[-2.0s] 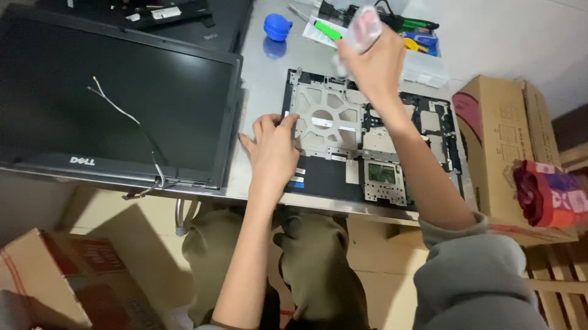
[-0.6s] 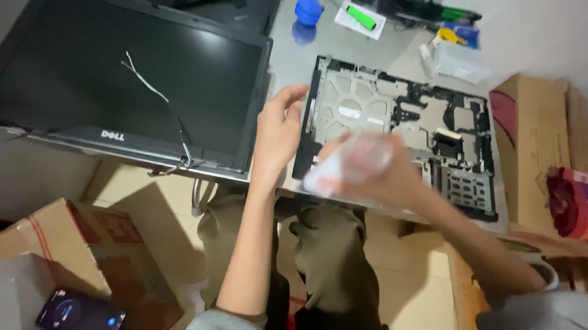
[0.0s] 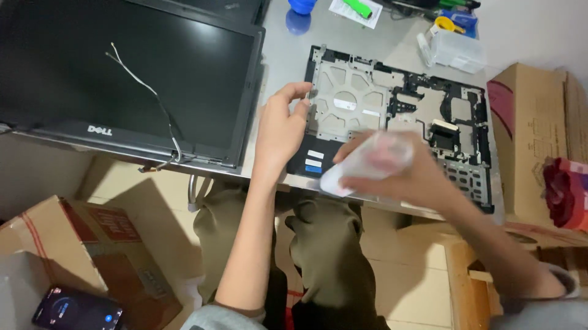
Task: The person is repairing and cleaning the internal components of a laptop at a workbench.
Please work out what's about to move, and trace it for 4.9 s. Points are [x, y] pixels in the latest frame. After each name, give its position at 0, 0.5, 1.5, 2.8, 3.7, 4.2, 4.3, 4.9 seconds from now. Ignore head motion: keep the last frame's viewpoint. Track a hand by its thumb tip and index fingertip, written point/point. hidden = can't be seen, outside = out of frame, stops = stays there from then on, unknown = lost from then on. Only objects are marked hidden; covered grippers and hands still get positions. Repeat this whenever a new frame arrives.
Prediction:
white and pink cleaning brush: [367, 162] [400, 152] [415, 118] [401, 53] [360, 58] [334, 74] [341, 48] [382, 20]
left hand: [304, 100]/[312, 85] [310, 109]/[312, 90] [295, 125]/[290, 93] [296, 129]/[296, 99] stops
right hand: [347, 187]/[341, 159] [380, 160]/[379, 136] [391, 130]/[402, 109] [383, 60]/[393, 42] [341, 76]/[340, 54] [319, 89]/[316, 74] [324, 69]/[325, 47] [366, 31]/[377, 17]

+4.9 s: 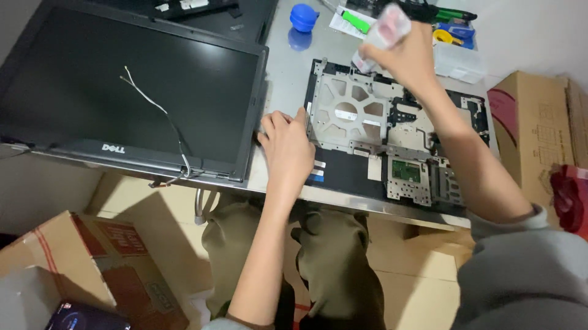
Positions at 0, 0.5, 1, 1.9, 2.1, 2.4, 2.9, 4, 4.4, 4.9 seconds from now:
white and pink cleaning brush: [380, 39] [405, 47] [431, 65] [451, 61] [475, 41] [516, 41] [452, 103] [346, 94] [388, 127] [227, 64]
open laptop chassis: [395, 138] [395, 138] [395, 138] [395, 138] [395, 138] [395, 138] [395, 138] [407, 154] [406, 134] [394, 158]
left hand: [302, 144]/[299, 112] [298, 144]/[300, 115] [299, 145]/[300, 116] [303, 141]/[300, 109] [450, 222]/[445, 215] outside [396, 127]/[413, 111] [352, 73]/[342, 78] [426, 155]/[408, 125] [223, 95]/[237, 54]
right hand: [365, 48]/[375, 35] [389, 56]/[400, 42] [418, 71]/[433, 47] [436, 67]/[447, 59] [466, 34]/[473, 27] [520, 28]/[514, 30] [432, 110]/[446, 94] [507, 149]/[488, 148] [522, 162]/[500, 154] [497, 166]/[474, 167]

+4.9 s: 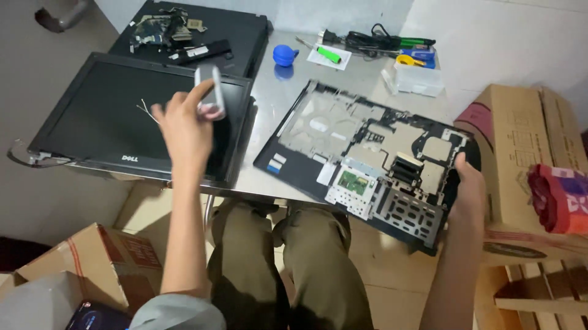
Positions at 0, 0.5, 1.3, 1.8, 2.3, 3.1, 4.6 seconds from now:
white and pink cleaning brush: [210, 92] [183, 101] stops
open laptop chassis: [369, 159] [351, 169] [350, 166] [366, 172] [349, 163] stops
green-handled screwdriver: [322, 52] [322, 52] [327, 8] [260, 65] [253, 65] [258, 69] [271, 66]
left hand: [203, 114]/[210, 82] [279, 56]/[287, 47] outside [254, 34]/[249, 27] [244, 36]/[239, 26] [251, 42]/[246, 36] [281, 45]/[268, 42]
right hand: [464, 157]/[446, 161] [453, 145]/[449, 155] [422, 167]/[427, 160] [425, 154]/[445, 152] [321, 93]/[321, 79] [312, 69]/[308, 62] [297, 40]/[289, 38]

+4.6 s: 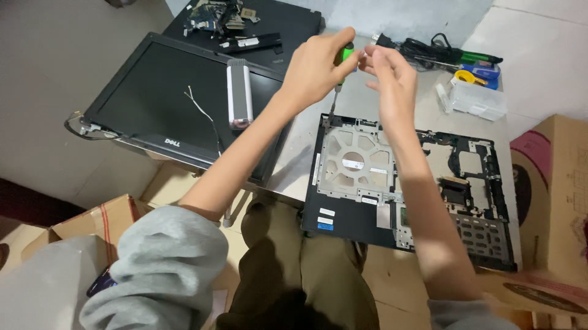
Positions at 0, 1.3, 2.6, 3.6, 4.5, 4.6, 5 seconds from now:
green-handled screwdriver: [342, 75] [343, 57] [335, 68] [330, 62] [377, 81] [377, 80] [395, 84]
left hand: [358, 56]/[345, 50] [340, 60]/[352, 29] [358, 62]/[331, 39] [333, 65]/[338, 21] [383, 74]/[386, 43] [383, 74]/[385, 44] [396, 82]/[419, 53]
right hand: [378, 53]/[365, 49] [340, 81]/[335, 67] [336, 83]/[332, 71] [334, 78]/[322, 69] [378, 106]/[381, 90] [379, 105]/[381, 90] [380, 104]/[386, 95]

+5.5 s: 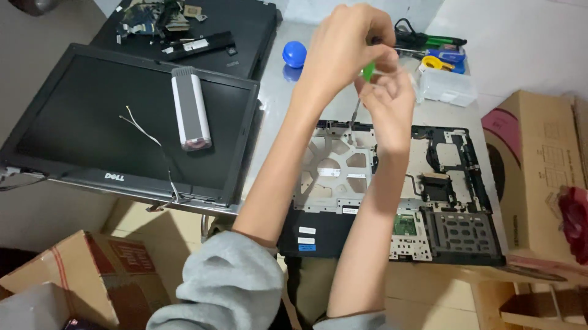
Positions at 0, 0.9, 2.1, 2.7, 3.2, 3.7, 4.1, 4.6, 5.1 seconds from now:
green-handled screwdriver: [365, 82] [372, 80] [371, 87] [370, 90] [374, 87] [383, 83] [404, 101] [404, 101] [399, 104]
left hand: [384, 54]/[383, 48] [381, 76]/[397, 66] [403, 60]/[382, 44] [404, 62]/[403, 37] [394, 72]/[395, 40] [400, 79]/[414, 52] [407, 81]/[427, 59] [406, 85]/[426, 65] [426, 83]/[412, 64]
right hand: [360, 84]/[377, 63] [377, 72]/[381, 59] [371, 77]/[388, 60] [376, 77]/[384, 61] [373, 82]/[385, 71] [382, 97]/[378, 82] [397, 101]/[395, 87] [399, 106]/[395, 89] [395, 117]/[405, 89]

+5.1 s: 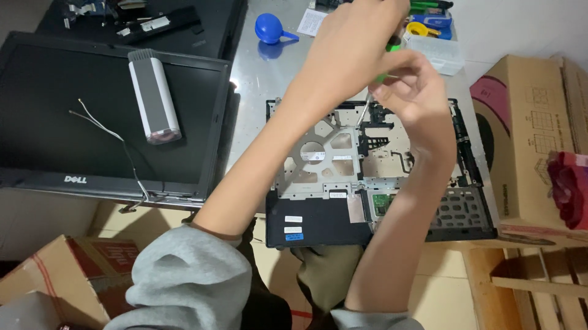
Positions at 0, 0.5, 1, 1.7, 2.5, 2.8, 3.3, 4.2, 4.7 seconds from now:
green-handled screwdriver: [379, 77] [377, 78] [379, 81] [379, 78] [380, 76] [378, 77] [378, 77] [394, 94] [392, 98]
left hand: [407, 50]/[390, 29] [407, 49]/[378, 45] [416, 55]/[402, 37] [403, 48]/[390, 29] [396, 54]/[399, 30] [380, 64]/[401, 59] [391, 64]/[399, 53] [411, 73]/[412, 54] [399, 86]/[400, 73]
right hand: [376, 92]/[386, 59] [377, 85]/[383, 57] [380, 85]/[381, 68] [379, 85]/[376, 57] [388, 72]/[374, 58] [386, 74]/[379, 61] [383, 80]/[377, 57] [399, 88]/[392, 74] [390, 101]/[386, 85]

